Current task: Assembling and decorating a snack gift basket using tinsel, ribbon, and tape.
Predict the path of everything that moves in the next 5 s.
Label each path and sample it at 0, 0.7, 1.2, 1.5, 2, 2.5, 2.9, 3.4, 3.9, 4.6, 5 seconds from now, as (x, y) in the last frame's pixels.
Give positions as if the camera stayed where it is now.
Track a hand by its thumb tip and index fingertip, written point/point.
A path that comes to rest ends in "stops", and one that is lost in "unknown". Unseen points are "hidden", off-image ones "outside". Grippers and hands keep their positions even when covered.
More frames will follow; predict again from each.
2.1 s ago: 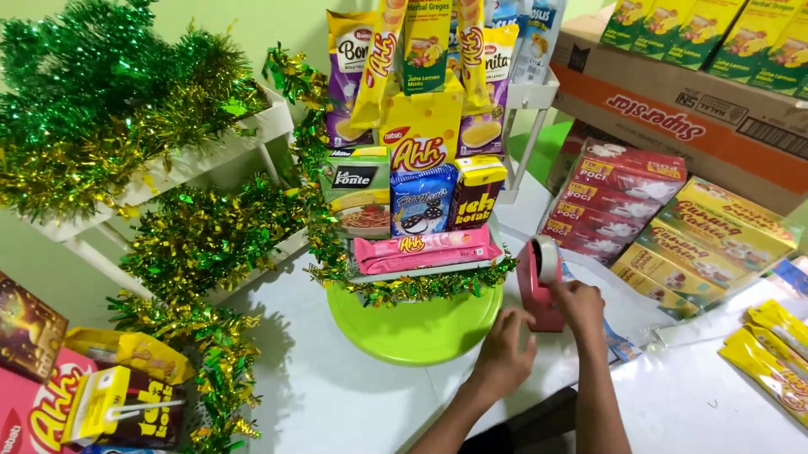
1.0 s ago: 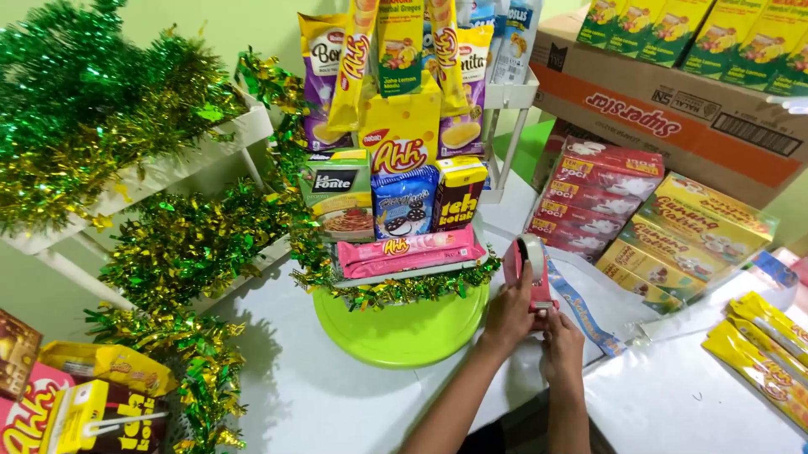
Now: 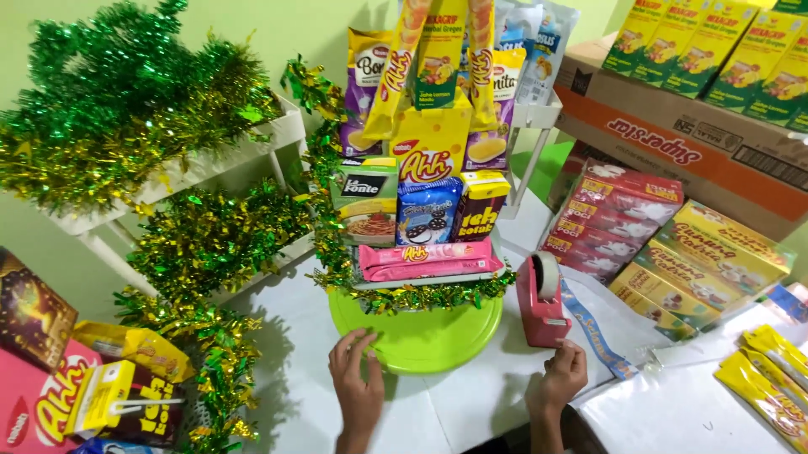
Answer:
snack gift basket with tinsel: (422, 199) (400, 203) (393, 210) (392, 210) (409, 213) (412, 216) (414, 221) (414, 221) (414, 221) (404, 221) (404, 216)
short strip of tape: (564, 343) (547, 321) (553, 323) (551, 323) (563, 324) (486, 319) (453, 336) (456, 347) (449, 339) hidden hidden
left hand: (372, 353)/(374, 335) (463, 420)/(452, 373) (383, 391)/(381, 355) (412, 398)/(395, 356) (453, 408)/(444, 370) (455, 405)/(451, 373) (461, 348)/(452, 330) (456, 359)/(458, 355) (438, 332)/(438, 333) (415, 217)/(420, 187) (425, 207)/(420, 188)
right hand: (567, 344)/(556, 344) (537, 326)/(527, 323) (551, 330)/(538, 326) (547, 330)/(537, 325) (575, 335)/(564, 329) (485, 327)/(476, 322) (463, 342)/(454, 341) (463, 357)/(464, 362) (462, 339)/(489, 272) (449, 210)/(451, 210) (439, 202)/(443, 197)

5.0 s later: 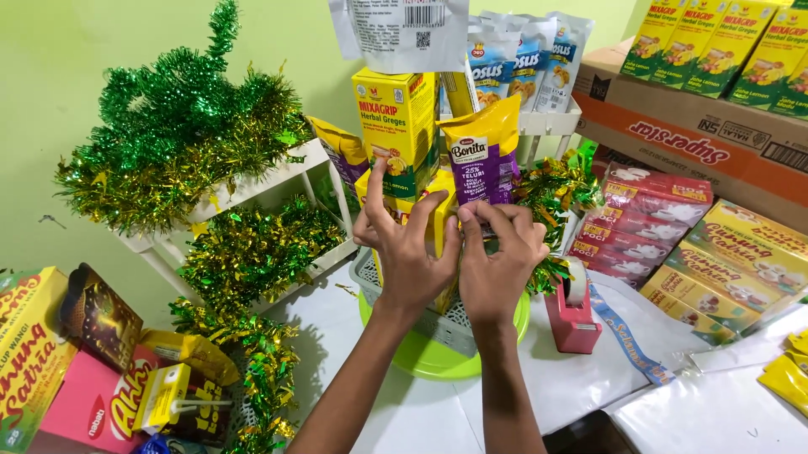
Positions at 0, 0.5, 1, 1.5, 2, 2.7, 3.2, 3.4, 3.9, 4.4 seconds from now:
left hand: (451, 215)/(445, 198) (455, 209)/(450, 201) (451, 209)/(449, 204) (458, 207)/(444, 201) (454, 201)/(450, 201) (457, 202)/(451, 201) (465, 197)/(451, 207) (462, 198)/(448, 207) (460, 196)/(449, 211) (452, 198)/(451, 210)
right hand: (464, 210)/(467, 205) (458, 203)/(466, 200) (459, 203)/(484, 193) (466, 201)/(492, 200) (474, 203)/(489, 201) (477, 197)/(514, 171) (477, 194)/(520, 178) stops

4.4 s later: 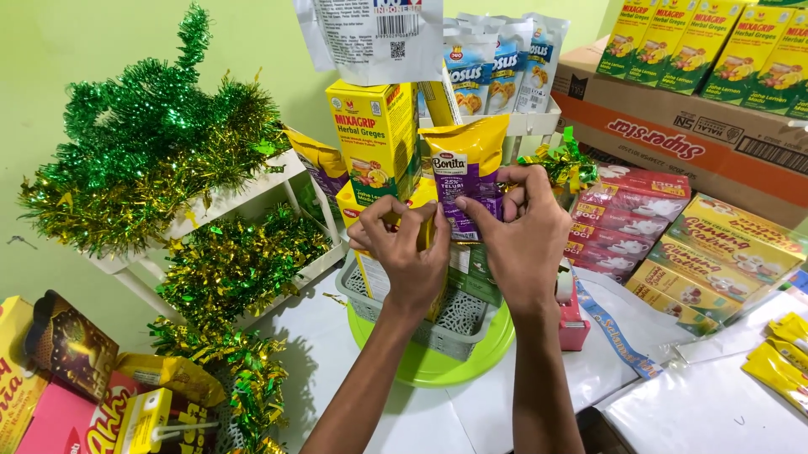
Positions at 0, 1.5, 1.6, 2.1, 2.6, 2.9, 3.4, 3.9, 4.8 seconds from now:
snack gift basket with tinsel: (417, 227) (418, 227) (418, 227) (417, 230) (429, 228) (450, 230) (471, 227) (462, 219) (443, 218)
left hand: (435, 203)/(434, 215) (442, 201)/(434, 208) (443, 202)/(434, 209) (342, 281)/(339, 264) (376, 320)/(367, 301) (456, 363)/(418, 335) (381, 322)/(371, 299) (411, 322)/(411, 309) (358, 278)/(347, 262)
right hand: (458, 198)/(498, 183) (469, 199)/(497, 177) (466, 205)/(501, 169) (467, 307)/(484, 339) (484, 296)/(492, 313) (522, 274)/(521, 273) (531, 311)/(530, 304) (514, 291)/(526, 288) (516, 247)/(513, 242)

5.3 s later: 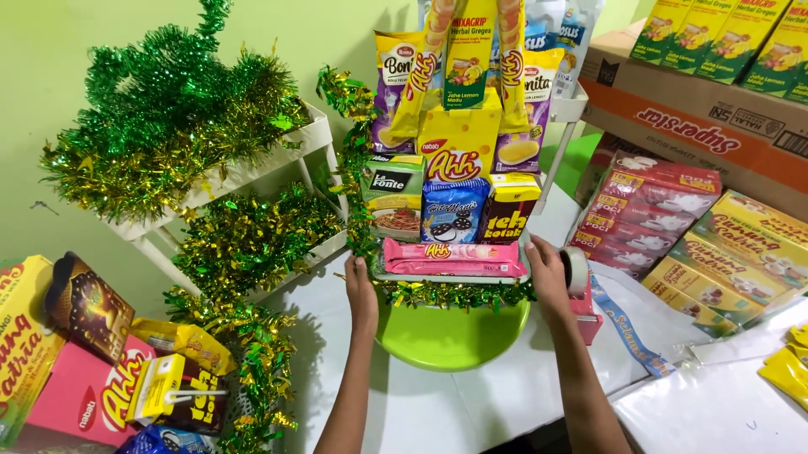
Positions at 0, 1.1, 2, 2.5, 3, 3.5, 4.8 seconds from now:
blue printed greeting ribbon: (624, 329) (621, 318) (710, 241) (552, 292) (413, 334) (406, 317) (399, 319)
left hand: (358, 260)/(360, 253) (348, 356)/(339, 334) (552, 330)/(558, 324) (518, 280)/(503, 265) (359, 331)/(344, 333) (343, 318)/(330, 318) (573, 320)/(569, 295)
right hand: (528, 243)/(530, 237) (614, 311)/(642, 311) (721, 238)/(728, 232) (590, 310)/(576, 258) (477, 343)/(471, 336) (496, 346)/(494, 322) (578, 299)/(581, 305)

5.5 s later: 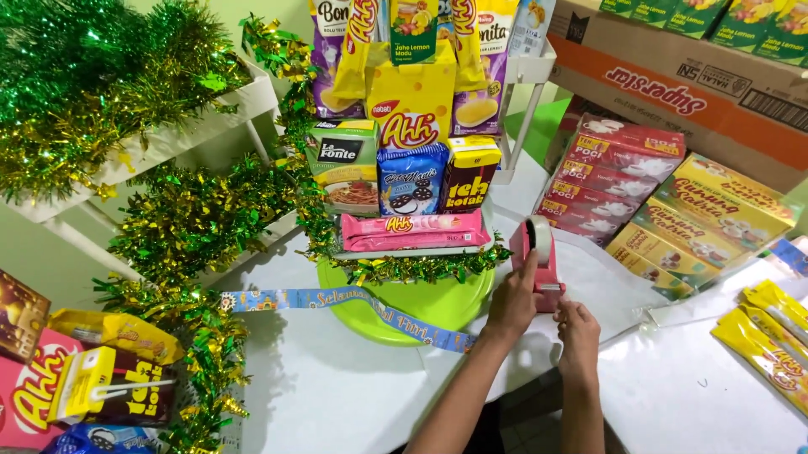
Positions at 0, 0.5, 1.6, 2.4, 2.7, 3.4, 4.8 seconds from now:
blue printed greeting ribbon: (364, 296) (364, 296) (400, 337) (374, 348) (376, 346) (374, 345) (378, 317)
left hand: (534, 290)/(534, 251) (532, 291)/(535, 253) (379, 292)/(371, 273) (365, 283)/(358, 253) (371, 287)/(364, 252) (353, 271)/(365, 261) (238, 289)/(240, 284)
right hand: (563, 297)/(558, 307) (553, 302)/(552, 309) (374, 323)/(380, 318) (360, 265)/(357, 245) (357, 262)/(354, 242) (356, 269)/(358, 255) (485, 383)/(455, 361)

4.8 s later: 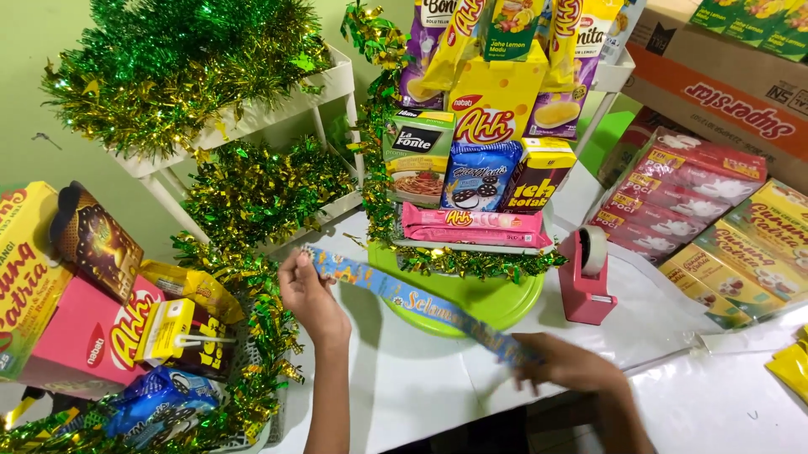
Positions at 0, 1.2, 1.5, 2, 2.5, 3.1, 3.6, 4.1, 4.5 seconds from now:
snack gift basket with tinsel: (480, 156) (448, 166) (445, 183) (445, 183) (445, 183) (451, 194) stops
blue printed greeting ribbon: (423, 304) (510, 343) (552, 319) (549, 328) (536, 340) (538, 347) stops
left hand: (302, 259)/(302, 255) (425, 326)/(428, 325) (439, 317)/(441, 316) (428, 320)/(434, 317) (400, 296)/(401, 293) (410, 302)/(408, 299) (409, 295)/(406, 295) stops
right hand: (529, 380)/(497, 356) (565, 282)/(559, 272) (460, 337)/(469, 316) (457, 330)/(465, 319) (426, 306)/(439, 303) (436, 300)/(449, 300) stops

